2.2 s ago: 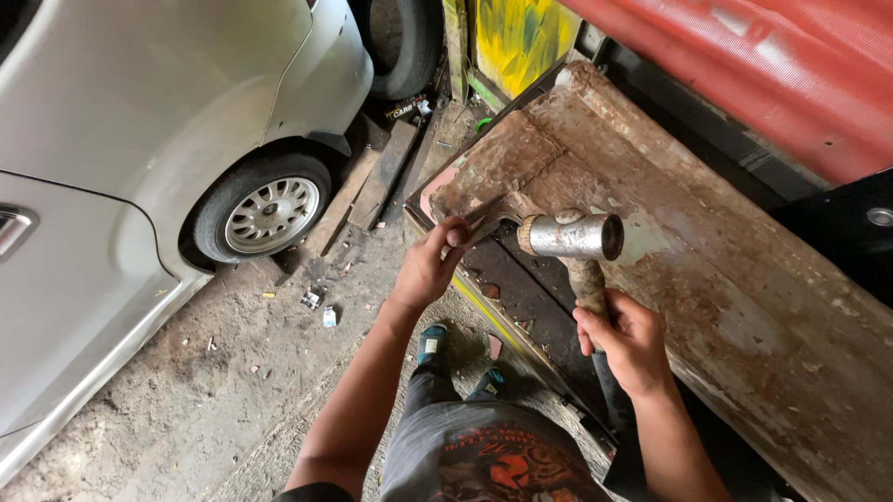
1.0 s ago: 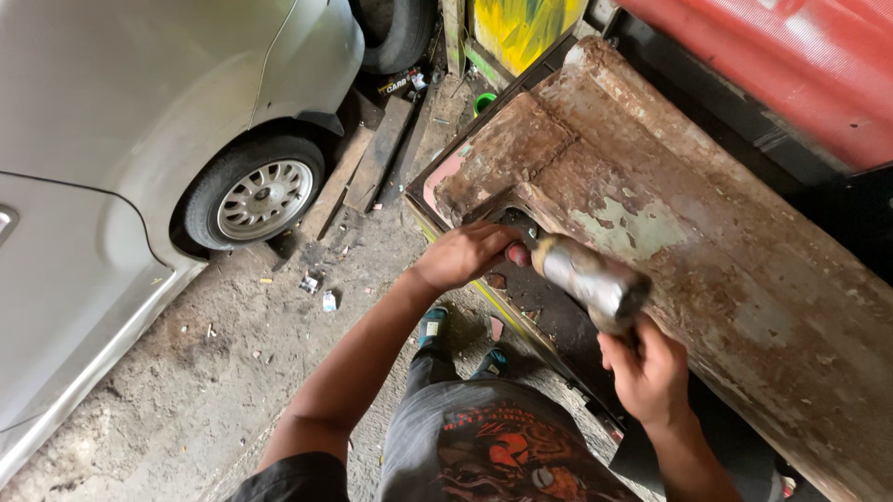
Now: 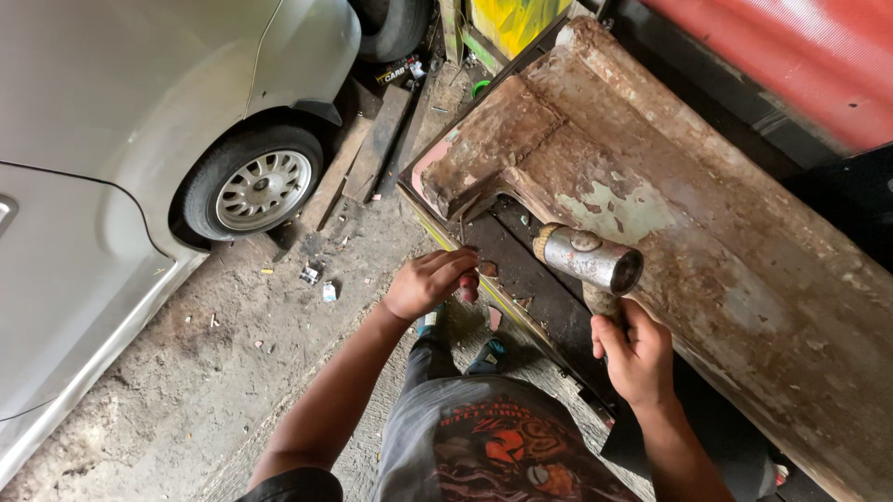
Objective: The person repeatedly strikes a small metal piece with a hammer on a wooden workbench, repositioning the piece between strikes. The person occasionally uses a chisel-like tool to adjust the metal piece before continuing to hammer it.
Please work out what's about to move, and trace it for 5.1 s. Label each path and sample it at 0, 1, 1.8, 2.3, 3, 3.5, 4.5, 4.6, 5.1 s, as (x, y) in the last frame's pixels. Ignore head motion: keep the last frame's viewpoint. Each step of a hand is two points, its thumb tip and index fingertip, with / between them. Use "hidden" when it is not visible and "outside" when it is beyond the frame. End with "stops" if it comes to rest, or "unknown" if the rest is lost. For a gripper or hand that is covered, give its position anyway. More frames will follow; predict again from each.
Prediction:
metal-headed hammer: (599, 290) (554, 347) (549, 346) (554, 344) (556, 368) (566, 346) (529, 340) (526, 347) (537, 356)
red-handled screwdriver: (466, 271) (480, 254) (463, 265) (470, 266) stops
left hand: (466, 272)/(470, 258) (479, 259)/(485, 244) (463, 268)/(469, 253) (477, 268)/(477, 256) (471, 263)/(477, 249) (467, 266)/(473, 251) (476, 263)/(476, 250) (477, 262)/(479, 250) (469, 267)/(474, 250)
right hand: (596, 316)/(595, 315) (555, 352)/(573, 328) (549, 367)/(562, 335) (550, 365)/(564, 333) (560, 370)/(569, 342) (563, 363)/(576, 336) (533, 359)/(548, 336) (533, 367)/(547, 343) (543, 373)/(557, 346)

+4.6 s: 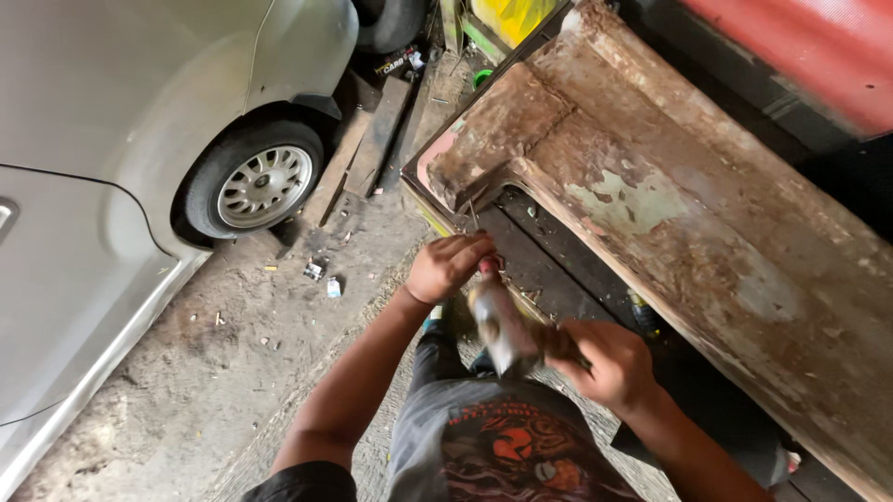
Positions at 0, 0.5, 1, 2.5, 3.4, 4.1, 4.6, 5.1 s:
metal-headed hammer: (539, 339) (548, 344) (590, 328) (586, 341) (531, 351) (551, 306) (567, 296) (562, 288)
red-handled screwdriver: (483, 248) (481, 253) (472, 262) (452, 249) (448, 259) (440, 263) (495, 285) (481, 276)
left hand: (486, 253)/(489, 241) (478, 259)/(483, 241) (477, 270)/(479, 253) (460, 249)/(455, 240) (449, 257)/(452, 245) (449, 267)/(442, 255) (503, 294)/(499, 273) (489, 285)/(486, 269)
right hand: (546, 359)/(560, 334) (556, 365)/(569, 337) (578, 347)/(592, 323) (575, 355)/(587, 332) (525, 377)/(544, 342) (545, 332)/(564, 325) (562, 317)/(580, 309) (555, 304)/(573, 291)

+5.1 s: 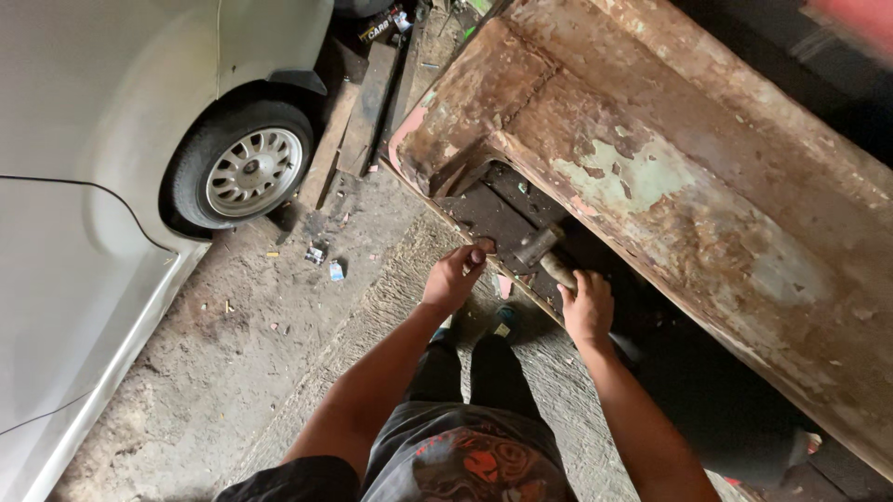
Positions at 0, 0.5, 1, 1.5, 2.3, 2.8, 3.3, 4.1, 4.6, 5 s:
red-handled screwdriver: (474, 255) (462, 256) (473, 275) (520, 243) (511, 225) (483, 193) (479, 209) (481, 219) (513, 211) (518, 210)
left hand: (483, 264)/(479, 248) (467, 270)/(469, 251) (468, 289)/(474, 259) (432, 218)/(434, 195) (445, 138)/(435, 113) (445, 127)/(430, 99) (450, 129)/(436, 102) stops
right hand: (556, 280)/(575, 265) (510, 278)/(503, 291) (487, 263)/(481, 275) (526, 264)/(524, 268) (533, 236)/(547, 222) (506, 193)/(501, 196) (506, 200)/(512, 214) (532, 201)/(527, 228) (567, 198)/(557, 226) (582, 186)/(570, 215)

